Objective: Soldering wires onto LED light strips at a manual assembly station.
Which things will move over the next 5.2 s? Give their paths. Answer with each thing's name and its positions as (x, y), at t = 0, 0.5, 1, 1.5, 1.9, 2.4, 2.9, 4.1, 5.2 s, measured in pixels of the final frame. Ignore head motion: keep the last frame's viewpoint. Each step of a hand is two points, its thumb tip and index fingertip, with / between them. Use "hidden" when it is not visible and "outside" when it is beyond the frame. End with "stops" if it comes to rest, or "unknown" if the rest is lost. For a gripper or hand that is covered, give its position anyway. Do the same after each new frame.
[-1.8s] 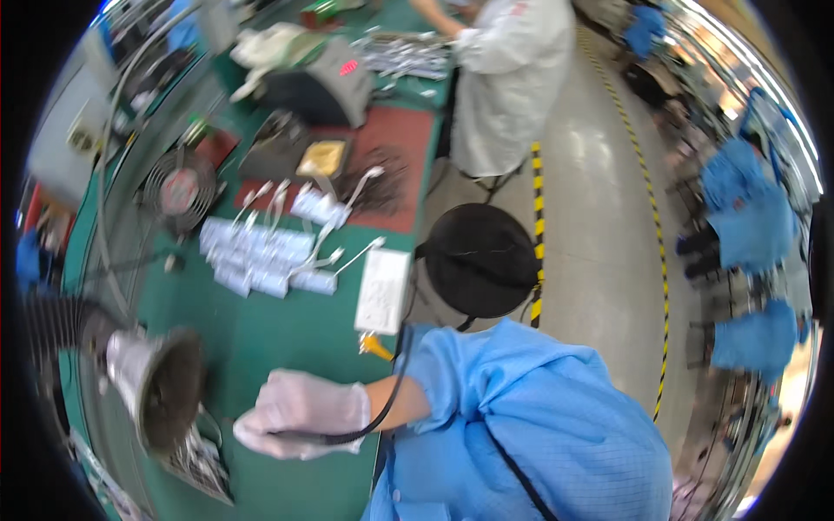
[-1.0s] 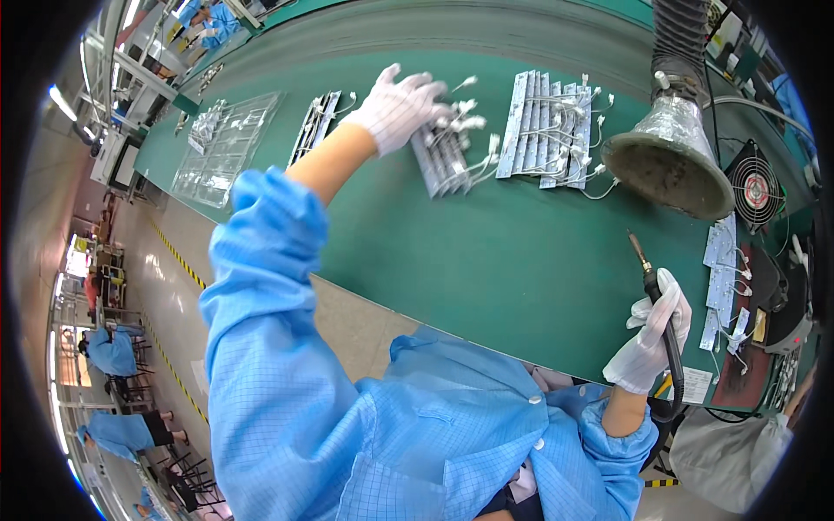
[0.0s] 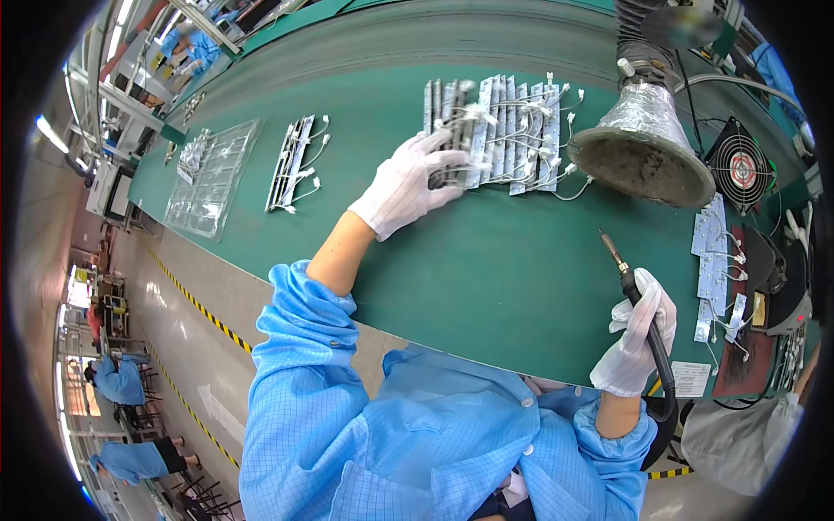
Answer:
black-handled soldering iron: (633, 292) (637, 293) (637, 322) (656, 300) (612, 320) (608, 316) (611, 323) stops
long LED strip with three wires: hidden (425, 122) (309, 87) (553, 260) (556, 264) (554, 265) (552, 265) (544, 277) (542, 277)
left hand: (444, 182)/(457, 156) (424, 146)/(417, 152) (333, 120)/(338, 98) (546, 283)/(537, 262) (556, 287)/(554, 258) (554, 284)/(552, 257) (553, 284)/(553, 255) (564, 283)/(554, 263) (563, 283)/(543, 261)
right hand: (646, 296)/(646, 278) (650, 289)/(643, 269) (626, 286)/(641, 279) (647, 289)/(656, 268) (616, 327)/(625, 305) (622, 326)/(629, 300) (625, 331)/(626, 307) stops

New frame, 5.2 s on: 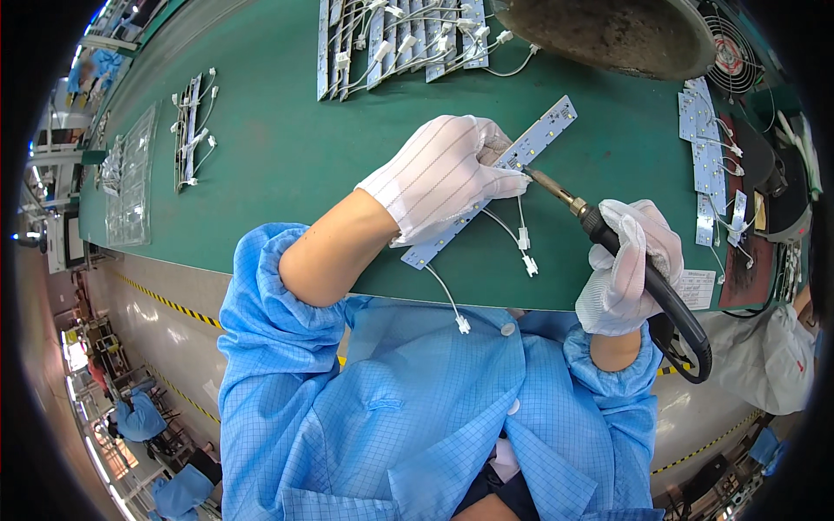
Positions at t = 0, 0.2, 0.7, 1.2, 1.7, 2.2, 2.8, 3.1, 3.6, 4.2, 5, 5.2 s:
black-handled soldering iron: (603, 232) (600, 235) (630, 227) (623, 231) (615, 228) (618, 229) (615, 230) (624, 222) (635, 213) (626, 204) (620, 202) (612, 214)
long LED strip with three wires: (490, 182) (489, 183) (467, 217) (462, 220) (461, 221) (460, 219) (459, 218) (440, 221) (143, 138) (180, 146) (175, 156) hidden
long LED strip with three wires: (322, 46) (322, 46) (322, 46) (322, 46) (322, 46) (322, 46) (322, 46) (322, 46) (322, 46) (322, 46) (324, 31) (283, 42)
left hand: (520, 187)/(489, 162) (521, 186)/(488, 161) (538, 197)/(499, 131) (526, 186)/(535, 154) (523, 184)/(531, 155) (528, 181)/(528, 154) (518, 189)/(517, 141) (444, 253)/(438, 189) (150, 139)/(145, 139) (200, 131)/(183, 154) (322, 58)/(306, 54) (267, 56)/(277, 56)
right hand: (621, 243)/(622, 213) (614, 243)/(616, 215) (646, 229)/(650, 205) (640, 238)/(645, 212) (627, 237)/(637, 211) (631, 241)/(640, 212) (635, 239)/(639, 211) (636, 230)/(637, 205) (650, 217)/(653, 194) (640, 202)/(631, 186) (631, 191)/(622, 178) (597, 198)/(603, 177)

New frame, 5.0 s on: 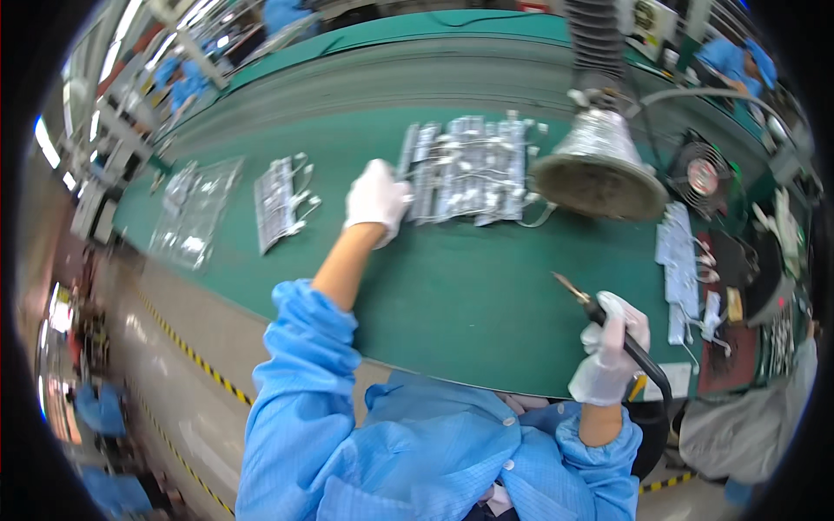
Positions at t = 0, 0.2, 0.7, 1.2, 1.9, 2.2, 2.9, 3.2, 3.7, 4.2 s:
black-handled soldering iron: (601, 317) (593, 324) (621, 313) (610, 312) (574, 333) (572, 335) (572, 338) (592, 331) (595, 328) (599, 319)
long LED strip with three wires: (405, 163) (375, 162) (500, 286) (519, 285) (518, 293) (517, 293) (516, 292) (516, 294) (512, 295) (506, 299)
left hand: (398, 183)/(385, 175) (359, 167)/(364, 169) (463, 310)/(475, 287) (514, 306)/(512, 282) (520, 304)/(514, 290) (520, 307)/(516, 287) (517, 305)/(514, 286) (511, 312)/(502, 294) (517, 304)/(512, 282) (506, 301)/(504, 280)
right hand: (609, 307)/(604, 299) (582, 313)/(587, 298) (616, 295)/(623, 280) (625, 318)/(622, 298) (586, 339)/(585, 319) (581, 336)/(584, 319) (580, 341)/(585, 325) (591, 333)/(609, 317) (583, 317)/(574, 308) (594, 300)/(592, 279)

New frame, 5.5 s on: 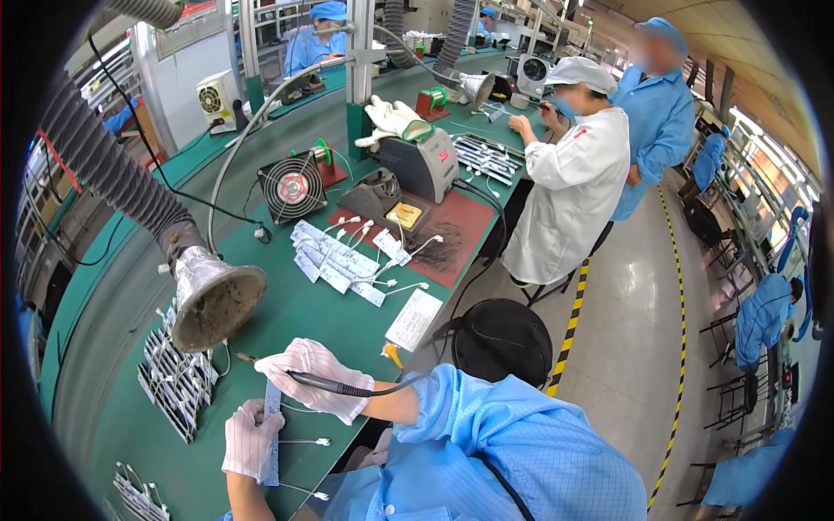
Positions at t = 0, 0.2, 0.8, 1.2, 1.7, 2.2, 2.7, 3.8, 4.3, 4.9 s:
black-handled soldering iron: (297, 376) (296, 377) (302, 378) (300, 376) (301, 383) (306, 380) (300, 390) (305, 389) (314, 374) (308, 381)
long LED strip with three wires: (271, 421) (270, 421) (270, 427) (271, 428) (270, 425) (276, 418) (274, 421) (274, 420) (274, 438) (285, 451)
left hand: (279, 421)/(265, 410) (277, 419)/(264, 408) (278, 421)/(265, 411) (278, 420)/(266, 412) (277, 419)/(268, 413) (279, 408)/(272, 403) (275, 408)/(268, 404) (275, 409)/(270, 405) (277, 423)/(261, 417) (279, 402)/(271, 400)
right hand: (274, 381)/(265, 370) (273, 381)/(264, 371) (275, 379)/(268, 366) (277, 380)/(269, 367) (274, 385)/(265, 375) (310, 373)/(296, 356) (313, 386)/(296, 370) (315, 382)/(298, 370) (320, 368)/(309, 353) (319, 374)/(299, 359)

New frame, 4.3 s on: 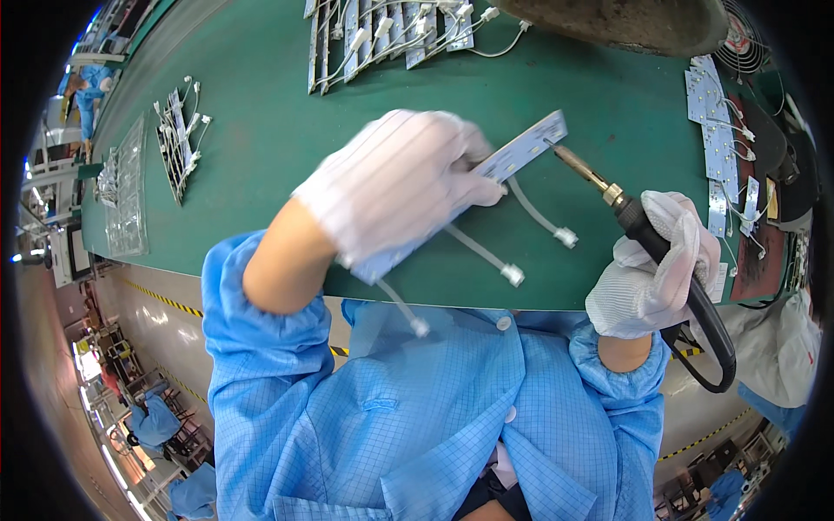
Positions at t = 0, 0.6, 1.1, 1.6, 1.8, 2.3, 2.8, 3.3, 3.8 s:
black-handled soldering iron: (639, 224) (626, 224) (616, 220) (610, 213) (610, 208) (611, 208) (618, 223) (606, 216) (603, 216)
long LED strip with three wires: (463, 195) (454, 219) (454, 219) (439, 220) (431, 223) (432, 219) (432, 216) (435, 211) (438, 211)
left hand: (497, 190)/(471, 150) (529, 168)/(507, 145) (528, 171)/(504, 142) (490, 178)/(476, 150) (487, 179)/(471, 146) (483, 170)/(470, 150) (500, 165)/(486, 138) stops
right hand: (654, 234)/(668, 204) (634, 225)/(674, 210) (644, 233)/(649, 201) (587, 196)/(613, 169) (584, 177)/(618, 159) (595, 193)/(597, 162) (630, 224)/(642, 190) (627, 232)/(628, 196) (618, 228)/(628, 187)

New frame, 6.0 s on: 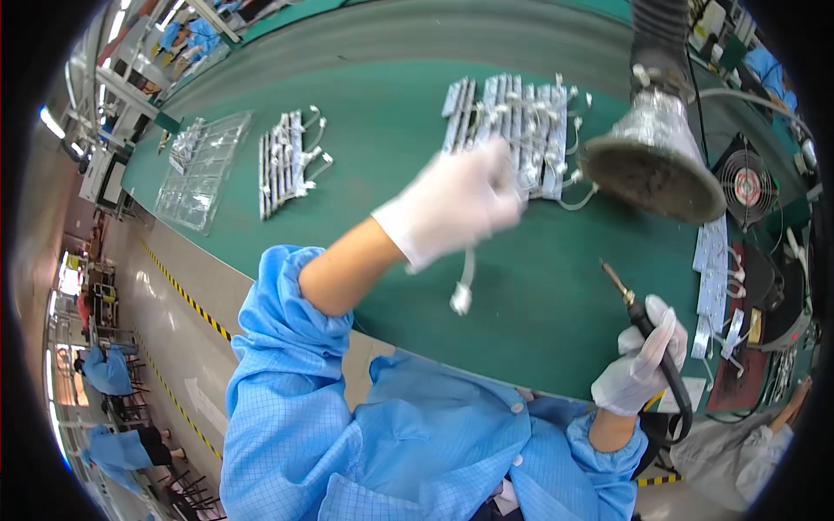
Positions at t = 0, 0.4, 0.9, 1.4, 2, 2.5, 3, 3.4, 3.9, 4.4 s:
black-handled soldering iron: (642, 322) (635, 332) (619, 329) (612, 329) (615, 334) (615, 333) (647, 323) (648, 317) (638, 323) (635, 322)
short LED board with one wire: hidden (555, 264) (558, 271) (557, 269) (557, 269) (557, 267) (234, 155) (264, 188) (254, 196) (254, 196)
short LED board with one wire: (451, 99) (451, 99) (451, 99) (451, 99) (451, 99) (451, 99) (451, 99) (451, 99) (451, 99) (437, 69)
left hand: (507, 197)/(496, 183) (563, 284)/(572, 238) (556, 284)/(566, 250) (555, 285)/(565, 251) (556, 282)/(565, 248) (558, 283)/(565, 248) (245, 149)/(248, 145) (261, 185)/(257, 189) (452, 86)/(436, 80) (448, 62)/(447, 56)
right hand: (659, 325)/(659, 300) (642, 329)/(657, 311) (632, 336)/(637, 310) (624, 335)/(626, 321) (625, 340)/(630, 328) (633, 335)/(632, 318) (664, 332)/(660, 309) (662, 320)/(663, 297) (659, 315)/(647, 304) (636, 315)/(656, 302)

